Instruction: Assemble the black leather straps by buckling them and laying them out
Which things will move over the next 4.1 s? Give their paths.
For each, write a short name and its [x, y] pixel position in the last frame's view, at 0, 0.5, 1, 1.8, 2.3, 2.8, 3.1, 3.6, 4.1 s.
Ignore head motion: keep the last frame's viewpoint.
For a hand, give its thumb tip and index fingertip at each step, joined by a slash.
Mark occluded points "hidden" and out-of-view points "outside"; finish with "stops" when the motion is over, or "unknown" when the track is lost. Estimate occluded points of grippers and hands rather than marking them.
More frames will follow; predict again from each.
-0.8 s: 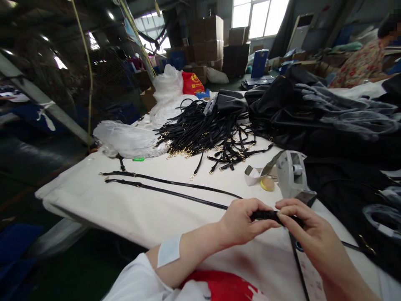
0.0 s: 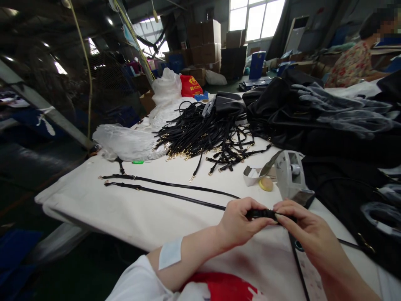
black leather strap with gold clasps: [271, 215] [269, 216] [272, 217] [270, 217] [256, 223] [257, 222] [261, 219] [263, 218] [264, 225]
left hand: [277, 224]/[266, 212] [277, 226]/[268, 215] [270, 224]/[268, 206] [255, 204]/[242, 218] [255, 239]/[245, 223] [251, 230]/[247, 223] [262, 230]/[257, 220] [268, 229]/[260, 218] [271, 238]/[275, 231]
right hand: [277, 216]/[277, 220] [275, 214]/[278, 222] [271, 226]/[268, 207] [274, 224]/[276, 217] [255, 230]/[251, 231] [264, 216]/[272, 234] [267, 214]/[279, 235] [268, 213]/[278, 232] [269, 222]/[272, 241]

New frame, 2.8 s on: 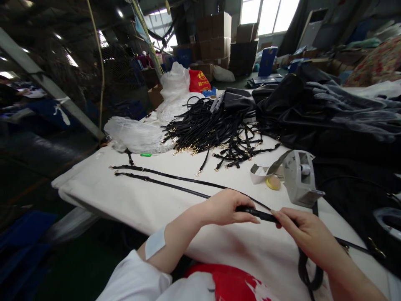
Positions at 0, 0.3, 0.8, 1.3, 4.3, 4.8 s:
black leather strap with gold clasps: [266, 217] [271, 213] [273, 213] [275, 219] [253, 198] [253, 198]
long black leather strap: hidden hidden hidden hidden [240, 185] [266, 207]
left hand: [260, 224]/[255, 218] [271, 224]/[265, 215] [277, 225]/[268, 214] [280, 233]/[284, 227] [249, 231]/[254, 234] [233, 194]/[221, 200]

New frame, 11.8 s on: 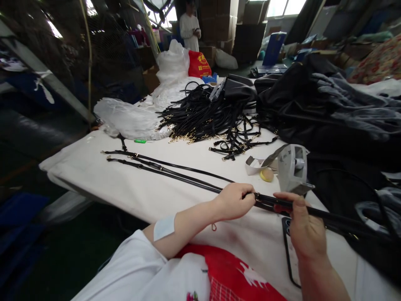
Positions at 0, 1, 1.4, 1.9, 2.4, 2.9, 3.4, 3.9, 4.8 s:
long black leather strap: [282, 203] [281, 202] [281, 204] [284, 206] [286, 195] [275, 199] [272, 205] [272, 203] [275, 200]
short black buckle strap: [246, 196] [247, 195] [249, 194] [253, 194] [255, 196] [254, 195] [254, 200] [255, 200] [261, 198]
left hand: [252, 199]/[254, 207] [255, 195]/[251, 201] [256, 195]/[251, 201] [259, 193]/[253, 199] [264, 203]/[262, 199] [266, 205]/[262, 196] [272, 215]/[271, 204] [276, 213]/[271, 203] [277, 206]/[272, 199]
right hand: [295, 199]/[277, 197] [279, 198]/[272, 199] [271, 201]/[268, 199] [269, 201]/[264, 197] [286, 192]/[291, 181] [283, 198]/[288, 217] [276, 203]/[279, 220] [276, 205]/[274, 217] [281, 201]/[276, 204]

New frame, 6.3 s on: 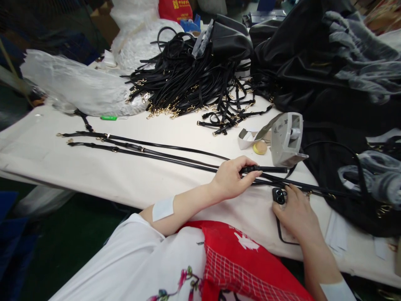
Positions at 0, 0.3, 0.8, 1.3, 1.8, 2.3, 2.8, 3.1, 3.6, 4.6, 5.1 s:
long black leather strap: [269, 169] [267, 169] [265, 170] [268, 170] [270, 187] [282, 191] [282, 189] [252, 158] [241, 159] stops
short black buckle strap: [247, 170] [245, 169] [244, 171] [246, 170] [250, 183] [258, 186] [262, 185] [233, 164] [226, 164] stops
left hand: [260, 173]/[256, 168] [258, 173]/[255, 168] [258, 174]/[254, 168] [258, 175]/[254, 170] [267, 193]/[267, 184] [279, 197]/[277, 185] [281, 195]/[277, 185] [244, 164]/[241, 159] [235, 163]/[233, 160] stops
right hand: [277, 201]/[285, 186] [278, 204]/[286, 187] [277, 201]/[285, 187] [276, 200]/[285, 187] [277, 186]/[270, 188] [290, 193]/[280, 191] [289, 191]/[281, 189] [276, 195]/[285, 182] [274, 201]/[285, 186] stops

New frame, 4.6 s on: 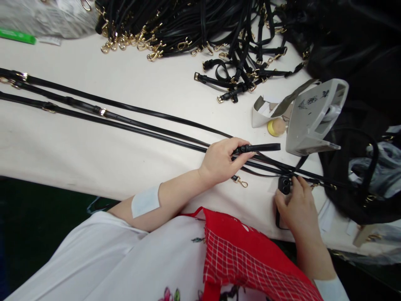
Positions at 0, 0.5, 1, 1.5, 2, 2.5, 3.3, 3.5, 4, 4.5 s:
long black leather strap: [262, 148] [263, 149] [267, 159] [290, 199] [304, 203] [300, 201] [301, 209] [298, 213] [310, 205] [287, 188]
short black buckle strap: [239, 151] [238, 152] [243, 159] [263, 193] [276, 198] [271, 194] [276, 203] [277, 205] [283, 212] [321, 232]
left hand: [253, 153]/[249, 148] [253, 154]/[250, 149] [260, 164]/[257, 156] [292, 212]/[280, 193] [313, 221]/[299, 200] [301, 204]/[291, 186] [305, 214]/[272, 214] [301, 217]/[269, 219] [318, 202]/[256, 211] [288, 203]/[269, 199]
right hand: [277, 191]/[291, 175] [278, 189]/[292, 176] [287, 195]/[302, 174] [295, 198]/[287, 200] [303, 202]/[296, 204] [287, 209]/[295, 195] [296, 206]/[294, 207] [288, 206]/[287, 213] [305, 210]/[308, 203] [294, 203]/[295, 193]

